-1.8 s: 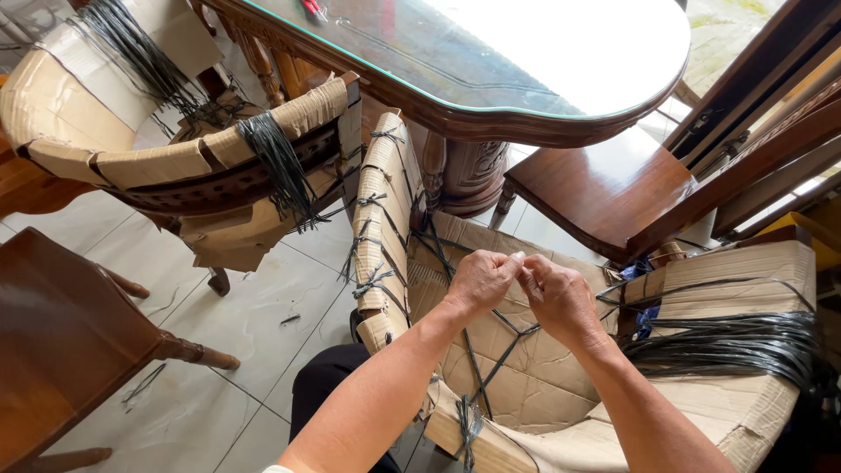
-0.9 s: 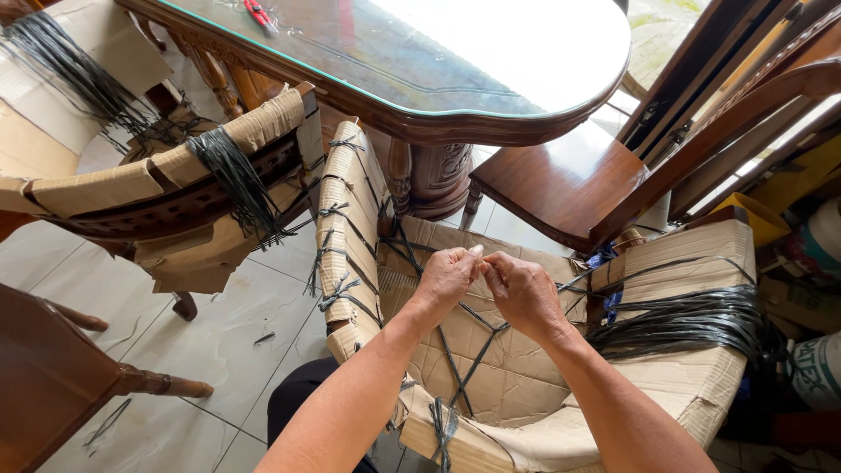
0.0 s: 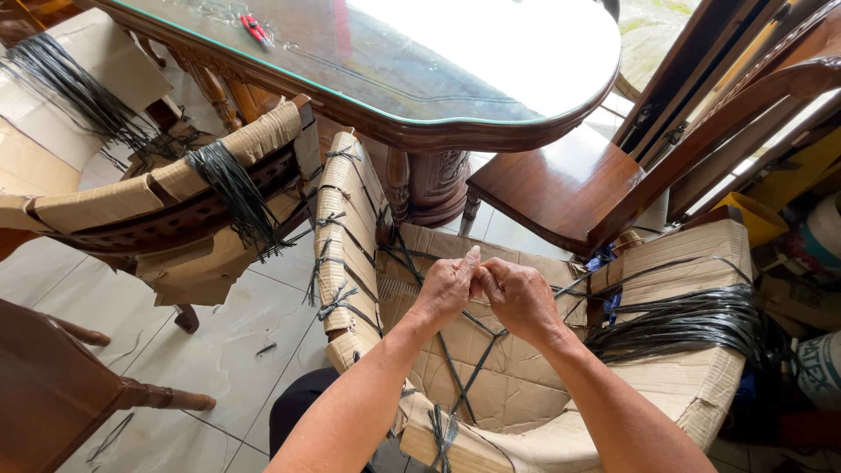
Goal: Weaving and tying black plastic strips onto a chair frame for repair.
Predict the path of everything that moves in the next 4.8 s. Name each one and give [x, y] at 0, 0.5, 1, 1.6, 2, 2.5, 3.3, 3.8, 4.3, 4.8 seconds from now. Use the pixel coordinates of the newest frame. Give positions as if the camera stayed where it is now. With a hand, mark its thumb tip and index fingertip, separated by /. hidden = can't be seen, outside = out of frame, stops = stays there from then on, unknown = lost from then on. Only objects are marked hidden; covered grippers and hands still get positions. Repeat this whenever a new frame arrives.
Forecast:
black plastic strip: hidden hidden hidden hidden hidden hidden [768, 311] [538, 277] [497, 231] [540, 223]
left hand: [477, 252]/[481, 290] [488, 253]/[479, 301] [496, 254]/[492, 298] [484, 244]/[495, 287] [478, 237]/[489, 283] [487, 234]/[507, 266] [485, 234]/[505, 264] [528, 278]/[539, 245] [427, 211]/[443, 229] [433, 223]/[443, 236]
right hand: [477, 271]/[475, 280] [475, 269]/[482, 286] [487, 260]/[487, 279] [488, 260]/[476, 257] [503, 260]/[488, 248] [755, 285]/[747, 272] [785, 308]/[780, 310] [551, 283]/[541, 265] [556, 238]/[549, 254] [676, 214]/[657, 228]

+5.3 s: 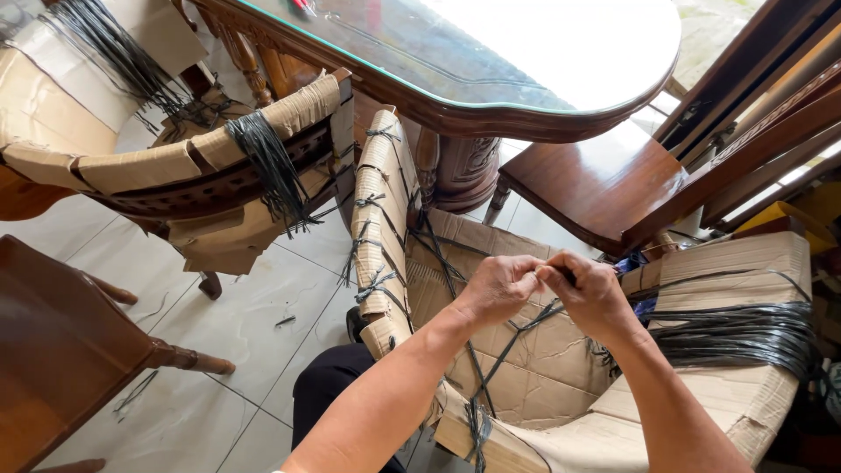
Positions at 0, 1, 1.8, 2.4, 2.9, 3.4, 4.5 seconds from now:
black plastic strip: [552, 271] [567, 285] [539, 263] [717, 441] [691, 460] [733, 440] outside
left hand: [542, 273]/[554, 275] [568, 303]/[568, 303] [533, 234]/[537, 244] [567, 298]/[557, 310] [629, 389]/[606, 390] [733, 402]/[700, 405] [537, 394]/[532, 390]
right hand: [538, 273]/[540, 276] [583, 255]/[570, 269] [563, 274]/[550, 280] unknown

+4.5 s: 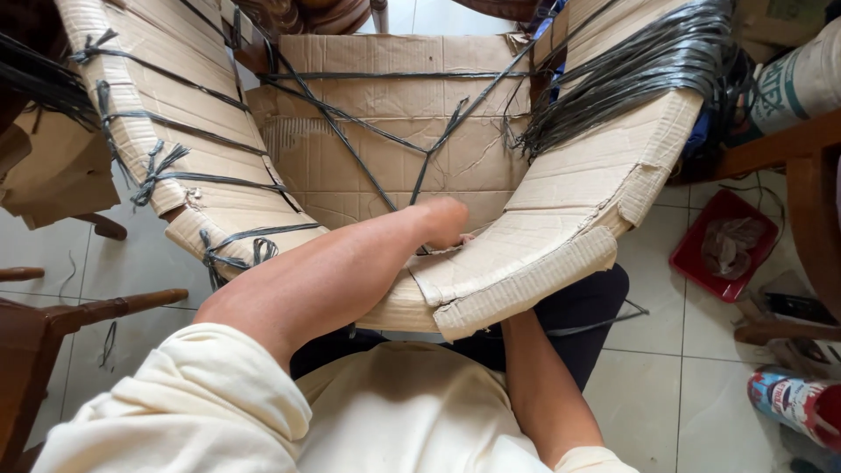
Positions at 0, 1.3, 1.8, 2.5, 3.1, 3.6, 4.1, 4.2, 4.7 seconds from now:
black plastic strip: [585, 326] [573, 276] [573, 276] [574, 265] [576, 266] [580, 259] [590, 256] [591, 253] [563, 249]
left hand: [457, 238]/[453, 234] [551, 260]/[574, 253] [579, 265]/[569, 264] [576, 247]/[567, 253] [575, 259]/[570, 267] [569, 251]/[564, 257] [572, 241]/[566, 246] [571, 238]/[562, 244] [560, 231]/[557, 231]
right hand: [549, 267]/[537, 278] [581, 254]/[574, 261] [610, 259]/[582, 246] [611, 247]/[602, 254] [680, 265]/[664, 270] [734, 289]/[717, 293] [743, 289]/[723, 288] [748, 278]/[730, 285] [565, 261]/[588, 204]

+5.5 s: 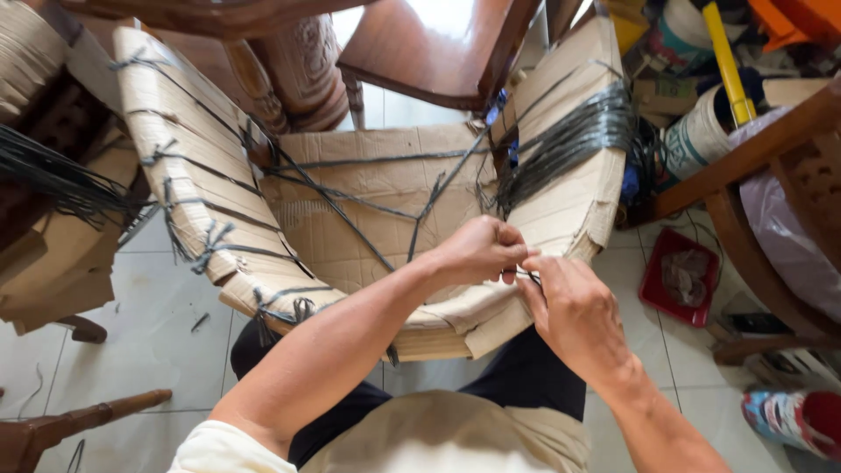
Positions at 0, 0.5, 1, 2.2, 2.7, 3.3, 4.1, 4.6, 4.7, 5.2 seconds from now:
black plastic strip: [526, 275] [513, 270] [528, 289] [533, 292] [528, 292] [535, 297] [572, 306] [556, 260] [553, 258] [541, 249]
left hand: [527, 253]/[525, 269] [519, 256]/[512, 275] [517, 300]/[499, 282] [505, 282]/[496, 292] [497, 288]/[484, 290] [519, 286]/[520, 290] [541, 296]/[545, 284] [548, 286]/[549, 282] [546, 285]/[548, 279] [542, 263]/[537, 263]
right hand: [518, 279]/[524, 265] [525, 279]/[525, 266] [521, 276]/[516, 289] [526, 272]/[518, 277] [557, 302]/[557, 301] [552, 306]/[549, 308] [618, 330]/[608, 346] [566, 254]/[549, 240] [553, 261]/[543, 257] [546, 273]/[546, 274]

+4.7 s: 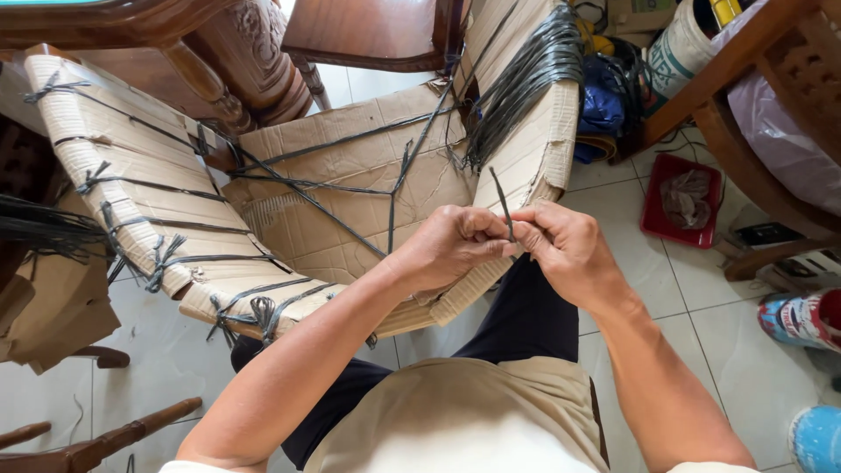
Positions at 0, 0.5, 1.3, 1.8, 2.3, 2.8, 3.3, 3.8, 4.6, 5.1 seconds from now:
black plastic strip: [509, 223] [496, 216] [499, 224] [509, 240] [504, 227] [506, 223] [505, 244] [472, 263] stops
black plastic strip: hidden hidden hidden hidden hidden hidden hidden [581, 104] [363, 142] [271, 112]
left hand: [511, 251]/[512, 245] [505, 229]/[501, 230] [500, 246]/[487, 202] [499, 245]/[499, 222] [509, 248]/[502, 236] [495, 241]/[494, 241] [479, 244]/[473, 243] [465, 256]/[460, 240] [378, 154]/[371, 100] [201, 97]/[227, 126]
right hand: [510, 226]/[501, 224] [506, 240]/[507, 241] [509, 231]/[509, 229] [516, 231]/[514, 245] [517, 231]/[513, 242] [517, 239]/[510, 242] [534, 239]/[532, 255] [580, 115]/[581, 108] [403, 136]/[386, 121] [333, 95]/[336, 121]

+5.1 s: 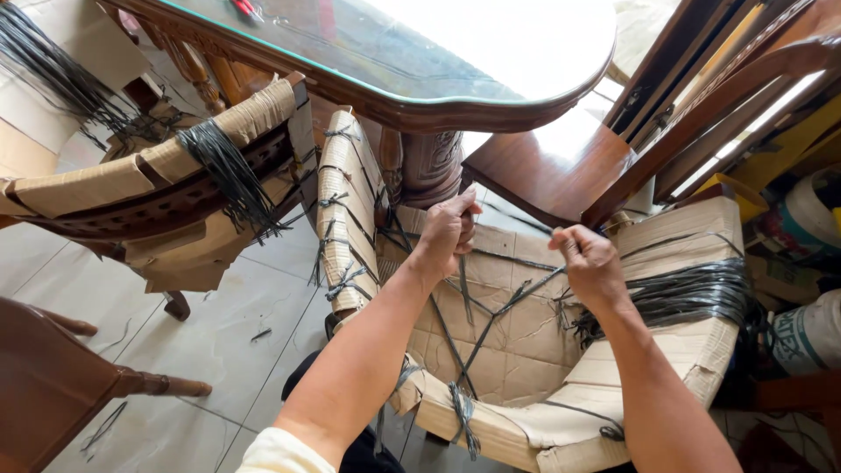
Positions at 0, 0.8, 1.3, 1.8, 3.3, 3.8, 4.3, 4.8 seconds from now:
black plastic strip: [510, 217] [519, 189] [557, 239] [473, 348] [477, 371] [510, 424] [510, 424] [537, 430]
left hand: [473, 186]/[477, 211] [419, 168]/[424, 180] [548, 235]/[548, 252] [513, 289]/[508, 291] [482, 373]/[482, 378] [487, 329]/[470, 327] [500, 299]/[470, 305] [527, 333]/[545, 335]
right hand: [561, 228]/[549, 245] [636, 208]/[618, 219] [567, 229]/[570, 238] unknown

